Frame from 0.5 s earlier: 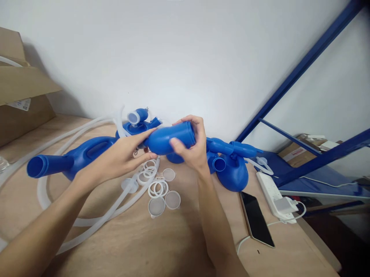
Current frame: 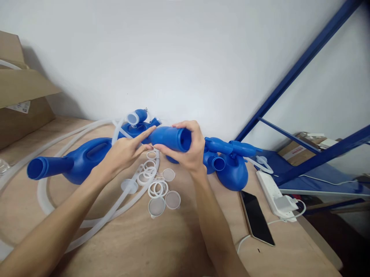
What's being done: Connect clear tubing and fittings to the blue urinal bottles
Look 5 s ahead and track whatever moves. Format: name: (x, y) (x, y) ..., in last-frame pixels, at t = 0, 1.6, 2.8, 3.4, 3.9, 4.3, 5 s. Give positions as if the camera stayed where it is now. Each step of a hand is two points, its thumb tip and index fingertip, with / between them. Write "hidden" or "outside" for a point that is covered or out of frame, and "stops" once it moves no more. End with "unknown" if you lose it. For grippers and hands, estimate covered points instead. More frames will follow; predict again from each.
blue funnel attachment: (169, 138) (98, 137) (69, 129) (64, 129) stops
blue long-necked urinal bottle: (86, 161) hidden (61, 161) (54, 160) stops
blue funnel attachment: (138, 117) (138, 117) (138, 117) (134, 126) (127, 130) (125, 129) (126, 127)
blue urinal bottle with handle: (135, 130) (135, 130) (123, 136) (117, 147) (122, 143) stops
white ring with flip cap: (133, 119) (133, 119) (133, 119) (129, 133) (125, 135) (122, 135) (122, 138)
right hand: (155, 146)/(177, 126) (92, 146)/(109, 138) (138, 131)/(145, 124) (130, 140)/(137, 122) (131, 139)/(118, 123) (131, 138)/(116, 123) (131, 136)/(119, 124)

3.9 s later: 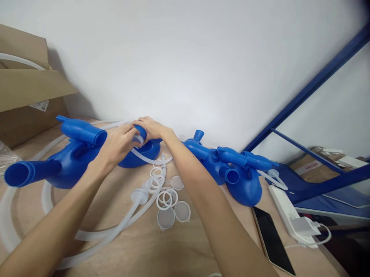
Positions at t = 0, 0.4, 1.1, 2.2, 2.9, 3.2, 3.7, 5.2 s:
blue funnel attachment: (139, 134) (138, 133) (138, 130) (140, 129) (141, 127) (141, 128) (141, 131) (125, 123)
white ring with flip cap: (138, 140) (136, 140) (135, 143) (135, 146) (142, 149) (165, 165) (158, 169) (158, 169)
left hand: (140, 140)/(139, 138) (138, 138)/(136, 138) (139, 139)/(133, 141) (142, 141)/(137, 144) (153, 152)/(146, 153) (171, 169)/(165, 169) (148, 139)/(139, 121) (126, 123)/(116, 115)
right hand: (142, 143)/(130, 126) (142, 142)/(129, 127) (142, 140)/(132, 128) (144, 141)/(139, 126) (144, 141)/(141, 127) (144, 142)/(142, 127) (142, 142)/(141, 121) (148, 113)/(144, 117)

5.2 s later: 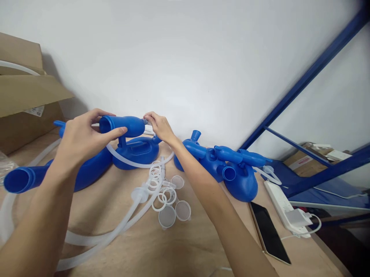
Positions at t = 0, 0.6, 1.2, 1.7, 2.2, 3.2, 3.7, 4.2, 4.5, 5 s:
blue funnel attachment: (123, 126) (121, 125) (115, 126) (102, 119) (106, 125) (120, 129) (121, 130) (98, 119) (128, 132) (138, 130)
small clear tube connector: (147, 121) (148, 120) (142, 123) (140, 114) (142, 122) (159, 128) (159, 131) (171, 128) (162, 128) (152, 133)
right hand: (145, 115)/(142, 120) (147, 116)/(143, 118) (139, 118)/(136, 119) (135, 107)/(138, 108) (139, 122)/(137, 121) (141, 144)/(140, 126) (138, 140)/(156, 139) (156, 122)/(171, 132) (165, 130)/(159, 126) (155, 135)/(152, 133)

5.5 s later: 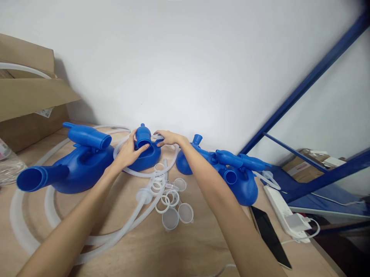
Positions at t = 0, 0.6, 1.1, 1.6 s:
left hand: (149, 144)/(136, 129) (142, 142)/(132, 130) stops
right hand: (158, 145)/(153, 135) (167, 141)/(158, 134) (166, 139)/(156, 135) (164, 136)/(155, 135)

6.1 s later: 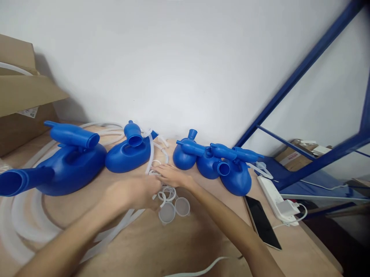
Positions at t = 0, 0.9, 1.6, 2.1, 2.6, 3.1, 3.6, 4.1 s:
long clear tubing: (117, 227) (112, 215) (108, 212) (106, 207) (105, 210) (113, 208) stops
pile of white rings and caps: (170, 199) (166, 197) (173, 206) (173, 202) stops
left hand: (154, 207)/(155, 198) (142, 182)/(153, 166) (133, 183)/(145, 173) (129, 178)/(140, 169) (139, 176)/(147, 163) (148, 161)/(145, 159) (129, 145)/(123, 140) (129, 148)/(123, 141)
right hand: (151, 177)/(149, 171) (154, 172)/(153, 164) (166, 197)/(161, 179) (155, 155)/(158, 150) (154, 164)/(155, 154) (166, 155)/(162, 147) (143, 120)/(145, 123) (143, 126)/(147, 126)

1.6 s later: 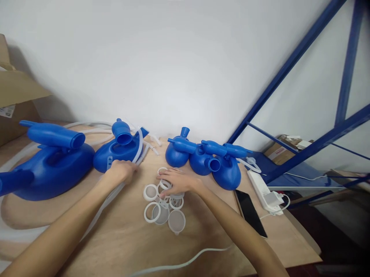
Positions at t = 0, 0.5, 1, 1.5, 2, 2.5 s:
left hand: (123, 183)/(137, 173) (119, 178)/(132, 168) (130, 176)/(139, 162) (138, 160)/(137, 158) (119, 144)/(112, 139) (119, 148)/(113, 140)
right hand: (157, 195)/(153, 177) (147, 154)/(151, 149) (145, 163)/(146, 153) (157, 153)/(153, 146) (133, 118)/(135, 122) (134, 124)/(138, 124)

